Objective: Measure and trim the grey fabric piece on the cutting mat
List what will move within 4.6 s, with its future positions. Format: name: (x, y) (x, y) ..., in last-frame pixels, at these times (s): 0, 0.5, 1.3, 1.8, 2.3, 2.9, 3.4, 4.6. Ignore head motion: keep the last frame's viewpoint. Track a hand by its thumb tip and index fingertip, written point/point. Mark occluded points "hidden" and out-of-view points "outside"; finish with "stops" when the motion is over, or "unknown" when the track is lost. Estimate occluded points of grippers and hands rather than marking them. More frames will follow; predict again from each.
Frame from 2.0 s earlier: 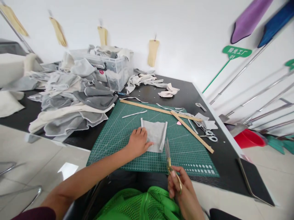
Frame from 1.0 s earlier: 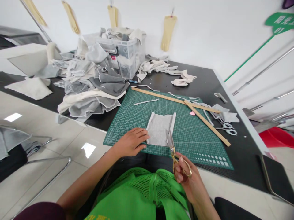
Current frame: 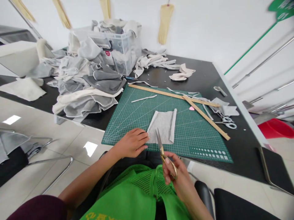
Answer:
gold-handled scissors: (163, 153) (167, 160) (172, 172) (177, 164) (166, 173) (151, 166) (149, 157) (148, 157)
small grey fabric piece with curled edges: (163, 126) (165, 129) (164, 128) (165, 124) (160, 126) (159, 126) (157, 126) (156, 126)
left hand: (147, 146)/(150, 140) (143, 150)/(148, 143) (148, 154)/(155, 143) (152, 158)/(159, 142) (147, 153)/(149, 142) (145, 150)/(147, 142) stops
right hand: (166, 158)/(163, 155) (170, 167)/(164, 160) (180, 190)/(171, 174) (185, 174)/(177, 166) (172, 187)/(166, 177) (150, 174)/(149, 168) (148, 167)/(147, 163) (147, 167)/(147, 163)

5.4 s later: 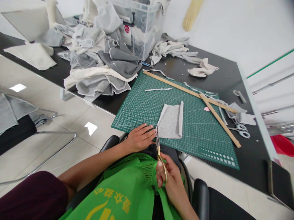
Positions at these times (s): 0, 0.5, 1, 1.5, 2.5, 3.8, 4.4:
left hand: (154, 143)/(157, 136) (154, 143)/(157, 136) (154, 142)/(158, 136) (154, 142)/(157, 137) (153, 143)/(157, 137) (155, 147)/(157, 138) (163, 140)/(166, 136)
right hand: (158, 162)/(155, 157) (162, 160)/(159, 158) (162, 155)/(160, 155) (163, 154)/(160, 156) (162, 157)/(160, 159) (160, 161)/(157, 160) (163, 164)/(160, 163)

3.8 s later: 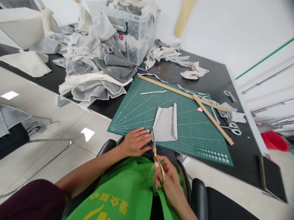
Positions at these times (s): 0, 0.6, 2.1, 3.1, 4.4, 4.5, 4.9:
gold-handled scissors: (155, 152) (157, 156) (155, 157) (154, 155) (152, 149) (152, 149) (150, 148)
small grey fabric piece with curled edges: (165, 124) (168, 124) (159, 125) stops
left hand: (152, 148)/(153, 139) (159, 141)/(162, 137) (145, 148)/(149, 136) (145, 149)/(149, 138) (145, 148)/(147, 133) stops
right hand: (156, 162)/(154, 161) (159, 165)/(157, 164) (158, 167)/(156, 166) (155, 164)/(154, 164) (153, 157)/(153, 157) (152, 158)/(153, 157) (150, 155)/(151, 154)

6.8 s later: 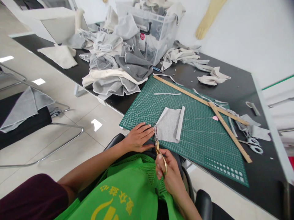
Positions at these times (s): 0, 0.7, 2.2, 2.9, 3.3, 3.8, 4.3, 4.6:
gold-handled scissors: (158, 146) (158, 145) (158, 145) (161, 149) (173, 169) (187, 152) (190, 154) (191, 157)
small grey fabric piece with curled edges: (170, 125) (170, 125) (169, 125) (170, 125) (172, 127) (175, 128) (175, 129) (179, 132)
left hand: (153, 146)/(156, 134) (153, 149)/(156, 135) (153, 154)/(156, 136) (157, 152)/(157, 130) (163, 149)/(160, 133) (169, 136)/(177, 128) (159, 134)/(164, 127) (160, 138)/(167, 138)
right hand: (158, 155)/(157, 155) (159, 152)/(158, 153) (158, 152)/(157, 153) (165, 157)/(162, 158) (183, 181)/(173, 176) (196, 157)/(187, 159) (202, 162)/(193, 163) (198, 165)/(194, 170)

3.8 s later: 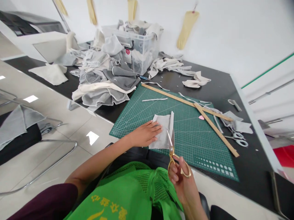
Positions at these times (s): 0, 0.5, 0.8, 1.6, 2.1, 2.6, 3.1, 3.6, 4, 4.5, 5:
gold-handled scissors: (172, 153) (176, 155) (177, 158) (163, 168) (153, 160) (152, 152) (151, 150) stops
left hand: (157, 140)/(163, 131) (148, 139)/(152, 131) (149, 143)/(155, 142) (149, 144)/(151, 138) stops
right hand: (180, 157)/(174, 160) (186, 161)/(179, 164) (183, 165)/(181, 171) (169, 179)/(166, 182) (155, 169)/(154, 172) (151, 160)/(151, 163) (151, 158)/(151, 160) stops

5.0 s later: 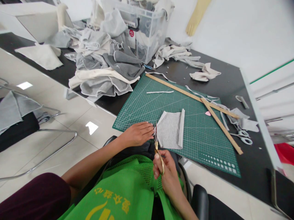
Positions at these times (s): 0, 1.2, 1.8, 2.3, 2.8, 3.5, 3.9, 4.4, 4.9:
gold-handled scissors: (157, 145) (157, 146) (156, 145) (159, 147) (168, 167) (183, 150) (184, 148) (184, 146) (189, 154)
left hand: (152, 138)/(156, 133) (152, 139)/(155, 133) (152, 139)/(155, 134) (152, 141)/(156, 135) (154, 145)/(160, 138) (154, 148)/(159, 131) (157, 133)/(156, 130) (151, 134)/(157, 131) (151, 137)/(157, 133)
right hand: (157, 154)/(156, 155) (159, 154)/(157, 157) (156, 153)/(155, 153) (162, 154)/(161, 158) (181, 178)/(173, 180) (193, 154)/(186, 159) (193, 153)/(186, 157) (194, 152)/(187, 155) (198, 158)/(193, 163)

